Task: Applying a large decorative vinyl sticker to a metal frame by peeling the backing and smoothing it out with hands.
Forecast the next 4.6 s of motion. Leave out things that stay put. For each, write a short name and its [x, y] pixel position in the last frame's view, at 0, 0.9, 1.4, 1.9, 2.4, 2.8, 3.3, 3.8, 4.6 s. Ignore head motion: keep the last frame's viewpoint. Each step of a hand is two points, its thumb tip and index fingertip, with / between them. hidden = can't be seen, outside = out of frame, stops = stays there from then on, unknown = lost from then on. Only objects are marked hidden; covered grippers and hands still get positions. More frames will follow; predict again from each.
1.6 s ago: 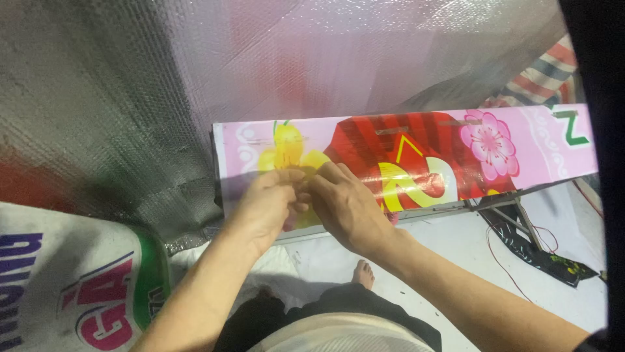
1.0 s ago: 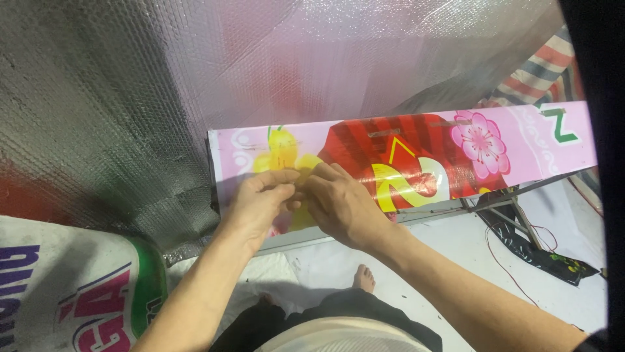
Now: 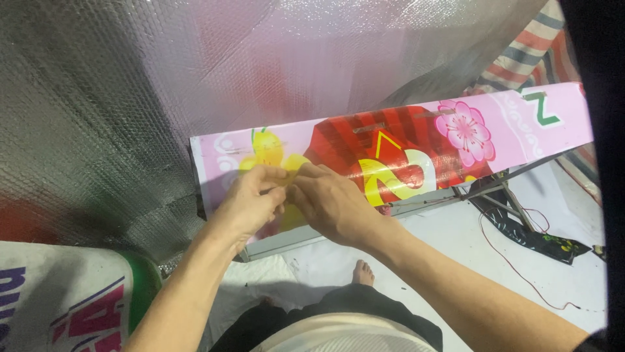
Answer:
left hand: [283, 192]/[286, 177] [264, 220]/[286, 191] [267, 215]/[287, 190] [270, 214]/[288, 192] [270, 215]/[287, 194] [270, 214]/[284, 197] [268, 211]/[284, 194] stops
right hand: [282, 189]/[292, 208] [304, 169]/[305, 197] [302, 175]/[295, 185] [296, 211]/[296, 221] [295, 196]/[292, 209] [292, 177]/[290, 180] [294, 185]/[287, 183] [292, 185]/[291, 182] [294, 184]/[291, 177]

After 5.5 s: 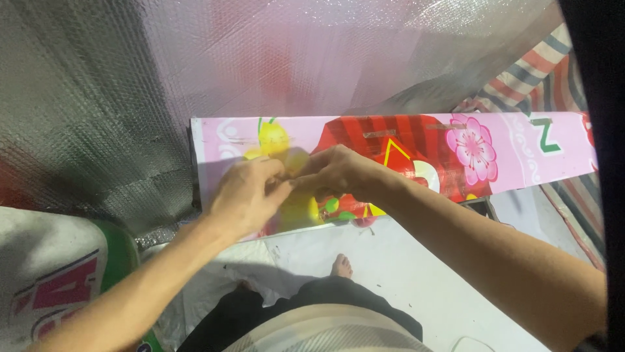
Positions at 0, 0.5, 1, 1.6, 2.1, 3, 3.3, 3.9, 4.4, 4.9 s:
pink floral vinyl banner: [394, 163] [395, 158] [395, 163] [392, 172] [392, 168] [395, 168] [392, 165] [381, 150] [371, 147] [356, 144]
left hand: [291, 187]/[282, 186] [285, 185]/[284, 185] [282, 195]/[278, 187] [279, 190]/[284, 173] [266, 240]/[260, 241] [299, 199]/[291, 194] [309, 186]/[290, 168] [331, 178]/[284, 145] [333, 188]/[278, 154] [320, 194]/[267, 163]
right hand: [292, 185]/[294, 180] [292, 186]/[298, 182] [287, 186]/[294, 180] [289, 186]/[293, 181] [294, 183]/[295, 179] [300, 183]/[299, 178] [304, 181]/[300, 179] [319, 183]/[310, 176] [314, 188]/[306, 182] [311, 190]/[304, 179]

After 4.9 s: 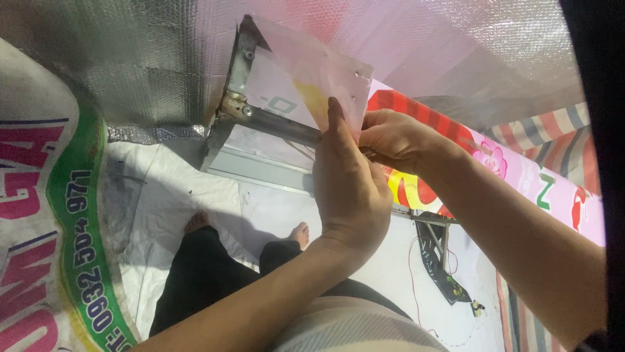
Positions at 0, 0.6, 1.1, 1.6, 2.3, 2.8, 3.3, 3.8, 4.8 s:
pink floral vinyl banner: [420, 121] [412, 115] [412, 116] [420, 119] [431, 133] [439, 147] [438, 160] stops
left hand: [366, 156]/[334, 99] [365, 161]/[332, 108] [364, 177]/[324, 122] [299, 154]/[304, 166] [304, 169]/[296, 170] [314, 139]/[317, 126] [313, 142]/[308, 137] [315, 141]/[311, 139] [333, 148]/[334, 139]
right hand: [343, 150]/[337, 136] [342, 150]/[337, 140] [335, 148]/[332, 142] [325, 139]/[331, 138] [318, 138]/[326, 139] [321, 138]/[328, 137] [319, 137]/[326, 135] [319, 136]/[328, 132] [333, 145]/[337, 133]

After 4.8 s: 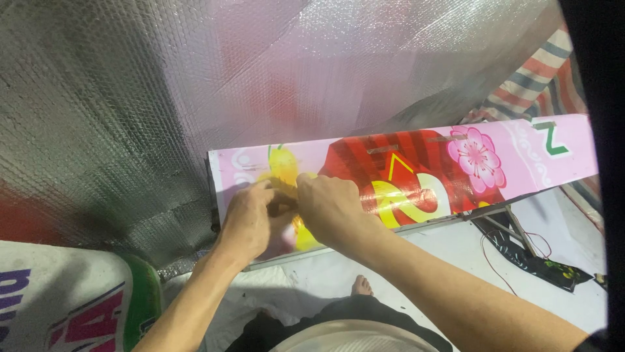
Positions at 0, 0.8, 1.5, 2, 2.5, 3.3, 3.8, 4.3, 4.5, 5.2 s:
left hand: [309, 214]/[305, 207] [301, 215]/[301, 207] [299, 216]/[294, 202] [297, 213]/[292, 200] [294, 214]/[292, 204] [293, 214]/[294, 197] [297, 210]/[293, 201] [299, 214]/[293, 201] [292, 221]/[292, 207] [300, 219]/[289, 207]
right hand: [310, 210]/[310, 199] [312, 211]/[310, 204] [295, 202]/[296, 207] [296, 203]/[297, 197] [291, 205]/[304, 202] [296, 201]/[302, 199] [289, 200]/[296, 203] [291, 205]/[299, 206] stops

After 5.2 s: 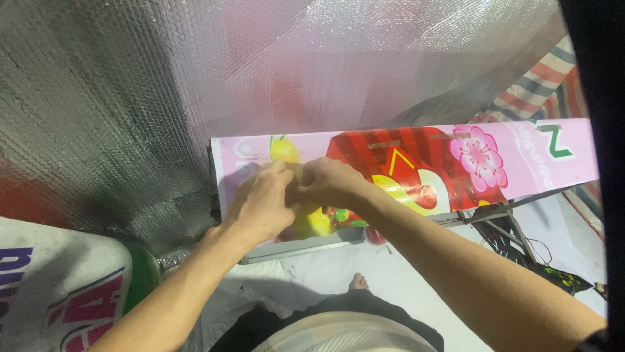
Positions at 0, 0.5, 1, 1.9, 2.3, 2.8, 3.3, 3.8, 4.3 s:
pink floral vinyl banner: [398, 174] [399, 175] [398, 173] [400, 169] [398, 165] [396, 160] [397, 168] [397, 173] [397, 175]
left hand: [300, 208]/[290, 196] [296, 210]/[288, 200] [302, 212]/[288, 198] [290, 199]/[294, 194] [290, 199]/[295, 194] [291, 199]/[293, 196] [292, 211]/[292, 192] stops
right hand: [295, 194]/[302, 192] [292, 196]/[301, 194] [289, 194]/[301, 195] [296, 194]/[305, 194] [296, 197]/[304, 198] [297, 201]/[301, 196] [298, 195]/[301, 191] [289, 195]/[296, 194] [305, 202]/[305, 186]

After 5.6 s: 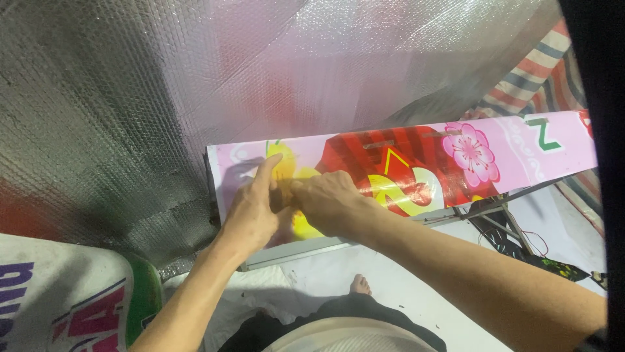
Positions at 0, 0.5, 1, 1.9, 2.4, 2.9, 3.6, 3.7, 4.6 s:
right hand: [300, 203]/[302, 203] [296, 204]/[294, 198] [299, 206]/[302, 203] [292, 205]/[300, 198] [284, 205]/[295, 207] [294, 209]/[299, 199] [293, 209]/[296, 199] [293, 206]/[292, 201] [292, 202]/[300, 198]

